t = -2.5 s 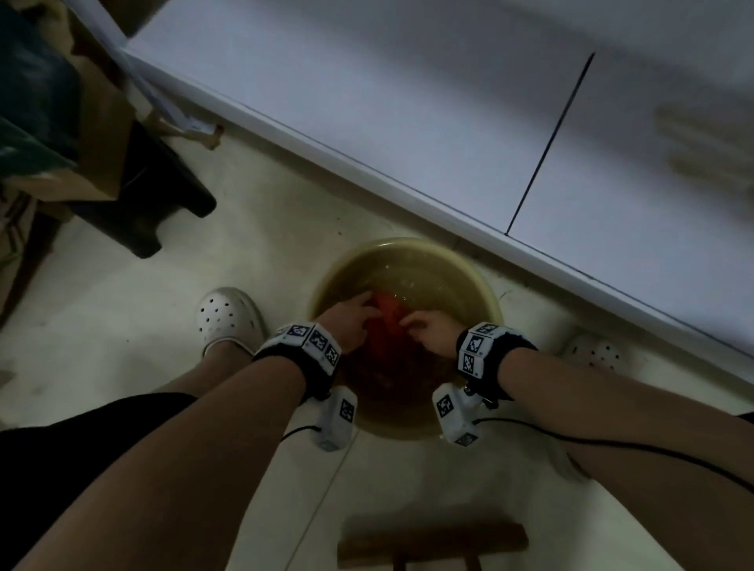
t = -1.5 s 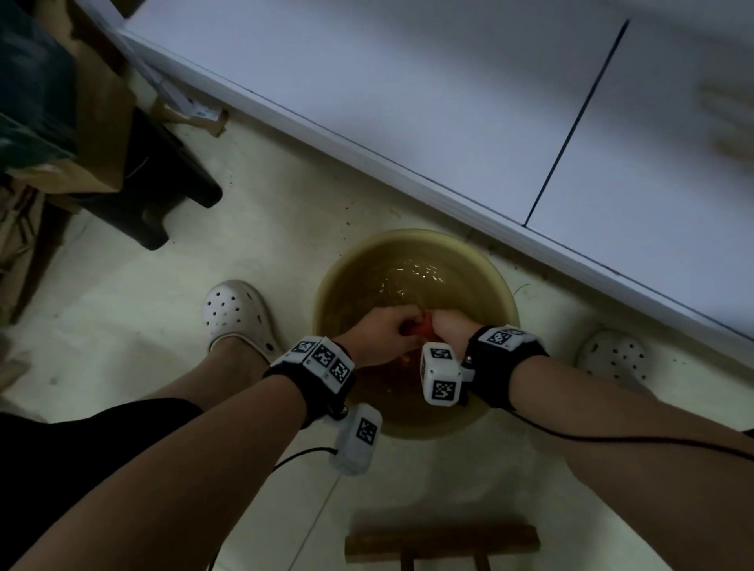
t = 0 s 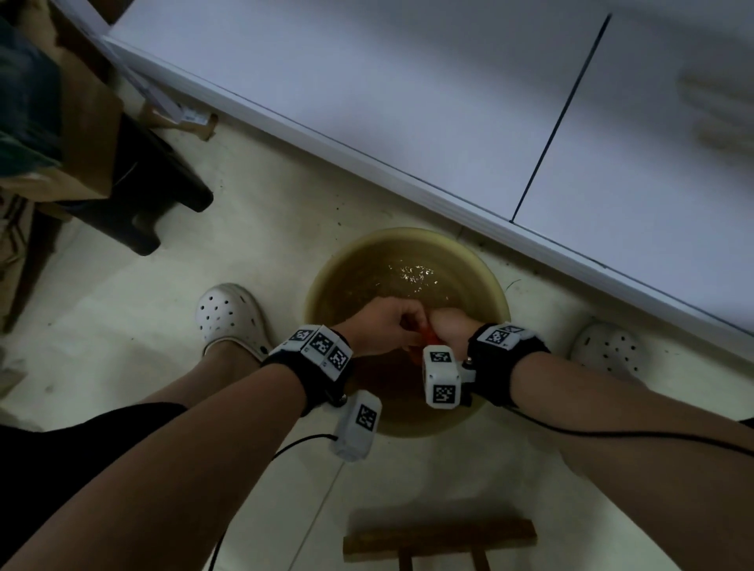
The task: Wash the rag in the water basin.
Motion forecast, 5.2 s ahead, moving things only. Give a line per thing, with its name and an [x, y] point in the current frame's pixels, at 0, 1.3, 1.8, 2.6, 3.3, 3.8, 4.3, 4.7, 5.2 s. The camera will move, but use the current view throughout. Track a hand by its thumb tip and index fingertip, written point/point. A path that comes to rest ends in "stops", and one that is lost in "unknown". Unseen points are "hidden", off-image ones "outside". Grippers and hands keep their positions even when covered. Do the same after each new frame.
red rag: [425, 336] [400, 320] [409, 289] [433, 318] [410, 339] [408, 321] [421, 320] [409, 311] [401, 314]
left hand: [425, 338]/[426, 333] [396, 317]/[398, 304] [398, 290]/[411, 274] [397, 338]/[447, 268] [407, 340]/[421, 313] [395, 325]/[409, 307] [419, 330]/[424, 294] [405, 321]/[406, 321] [387, 332]/[402, 348]
right hand: [418, 320]/[414, 322] [417, 289]/[411, 291] [432, 263]/[414, 284] [428, 316]/[417, 303] [413, 342]/[407, 367] [407, 338]/[408, 351] [425, 329]/[420, 352] [424, 320]/[422, 320] [416, 315]/[408, 321]

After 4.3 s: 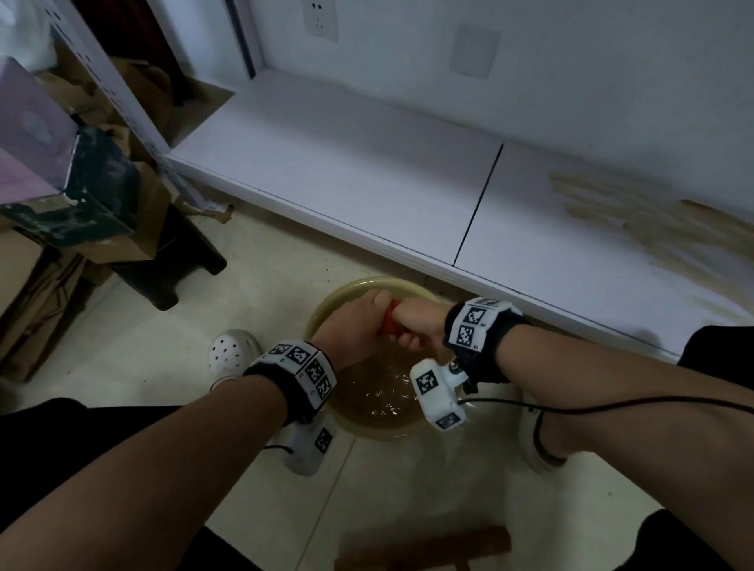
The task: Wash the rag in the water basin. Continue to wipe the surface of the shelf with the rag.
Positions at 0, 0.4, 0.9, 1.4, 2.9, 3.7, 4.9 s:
red rag: [390, 319] [383, 318] [377, 317] [391, 314] [455, 232] [645, 232] [662, 213]
left hand: [389, 328]/[392, 305] [380, 323]/[381, 326] [368, 333]/[378, 339] [383, 305]/[382, 295] [404, 66]/[427, 107] [634, 188]/[603, 191] [661, 189]/[679, 196]
right hand: [393, 325]/[390, 336] [393, 323]/[393, 327] [387, 316]/[382, 325] [407, 318]/[397, 326] [462, 224]/[450, 211] [677, 211]/[690, 152] [653, 233]/[659, 196]

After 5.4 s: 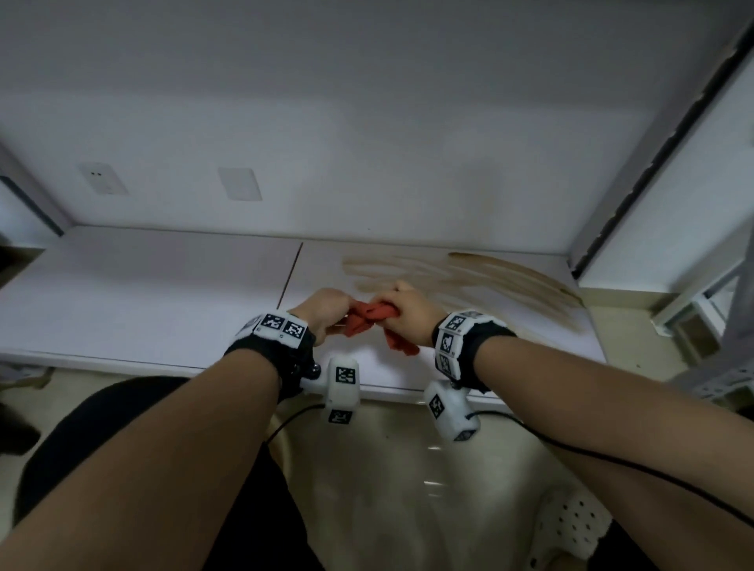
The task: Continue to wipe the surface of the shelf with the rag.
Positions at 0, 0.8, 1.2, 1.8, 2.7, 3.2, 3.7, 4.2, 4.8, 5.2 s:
red rag: [375, 318] [400, 352] [434, 340] [426, 332] [442, 348] [449, 333] [434, 345] [432, 355] [449, 363] [498, 345]
left hand: [360, 308]/[371, 312] [359, 347]/[366, 337] [358, 346]/[368, 337] [361, 350]/[364, 346] [361, 353]/[362, 350] [362, 353]/[363, 348] [385, 357]/[393, 347] [390, 360]/[396, 357] stops
right hand: [374, 317]/[369, 319] [407, 366]/[383, 349] [440, 358]/[411, 334] [434, 348]/[402, 332] [440, 372]/[418, 341] [456, 357]/[428, 329] [445, 360]/[413, 342] [436, 373]/[408, 354] [457, 382]/[423, 359] [506, 362]/[480, 337]

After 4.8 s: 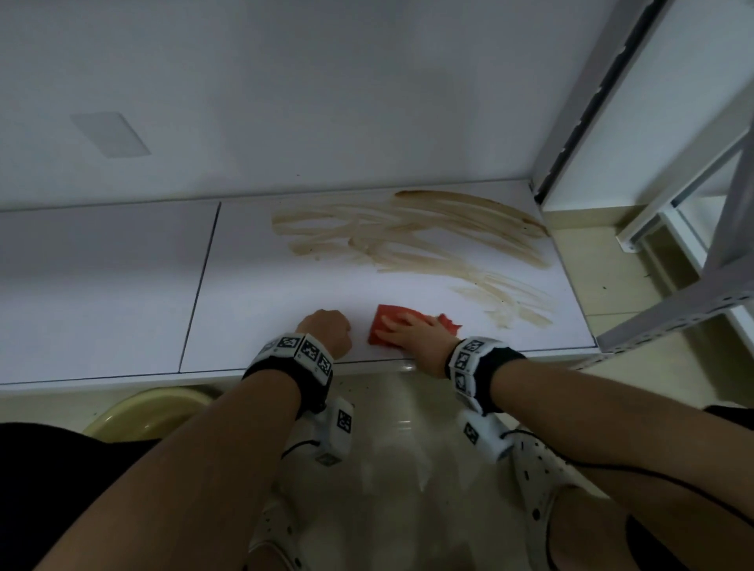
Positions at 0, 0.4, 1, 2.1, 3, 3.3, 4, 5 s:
red rag: [403, 327] [457, 297] [334, 362] [385, 306] [253, 314] [276, 330] [419, 335] [457, 308]
left hand: [337, 336]/[345, 328] [336, 331]/[346, 322] [265, 339]/[285, 331] [279, 322]/[297, 309] [172, 354]/[189, 334] [196, 350]/[214, 327] [335, 333]/[351, 316] [367, 330]/[376, 318]
right hand: [414, 348]/[374, 327] [467, 316]/[437, 291] [347, 370]/[318, 360] [400, 330]/[367, 296] [261, 342]/[228, 317] [295, 346]/[250, 339] [424, 365]/[395, 329] [464, 334]/[436, 297]

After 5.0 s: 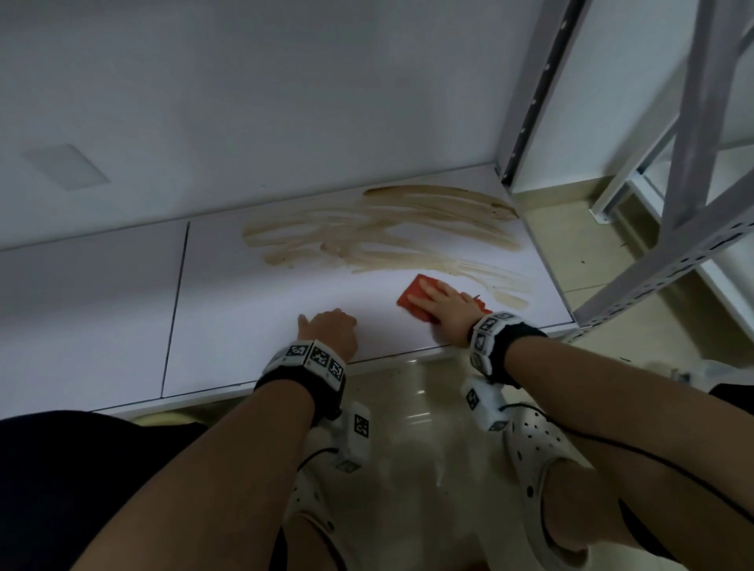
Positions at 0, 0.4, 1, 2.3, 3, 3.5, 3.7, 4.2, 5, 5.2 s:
red rag: [431, 300] [430, 324] [447, 320] [438, 306] [418, 295] [459, 276] [401, 289] [443, 274] [419, 286] [423, 278]
left hand: [342, 333]/[353, 320] [362, 334]/[369, 322] [357, 333]/[368, 322] [359, 327]/[371, 314] [357, 317]/[372, 311] [353, 317]/[370, 313] [351, 313]/[371, 310] [345, 315]/[370, 313] [350, 312]/[368, 311] [363, 315]/[360, 320]
right hand: [441, 325]/[410, 293] [435, 347]/[404, 317] [448, 346]/[419, 310] [438, 334]/[410, 300] [424, 320]/[391, 291] [456, 303]/[429, 268] [407, 312]/[374, 286] [440, 301]/[413, 266] [421, 313]/[393, 280] [437, 304]/[407, 271]

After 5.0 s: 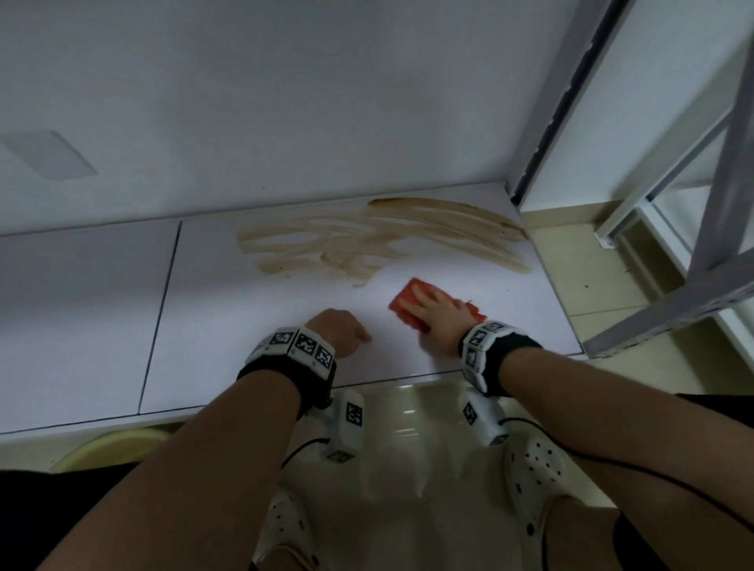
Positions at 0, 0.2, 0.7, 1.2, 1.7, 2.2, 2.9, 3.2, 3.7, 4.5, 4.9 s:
red rag: [424, 306] [429, 298] [458, 315] [533, 301] [440, 326] [383, 307] [375, 294] [299, 304] [397, 289] [424, 300] [378, 278]
left hand: [351, 331]/[369, 330] [364, 334]/[360, 338] [366, 328]/[358, 342] [365, 328]/[365, 334] [377, 314]/[382, 301] [417, 324]/[396, 307] [382, 304]/[383, 277] [308, 311]/[315, 299] [394, 304]/[402, 293] [412, 310]/[436, 299] [377, 299]/[396, 268]
right hand: [425, 335]/[398, 297] [442, 326]/[412, 288] [457, 344]/[431, 301] [518, 326]/[519, 284] [456, 301]/[449, 281] [476, 309]/[466, 297] [445, 319]/[445, 311] [438, 309]/[436, 305] [442, 305]/[437, 295] [468, 309]/[467, 307] [450, 310]/[445, 305]

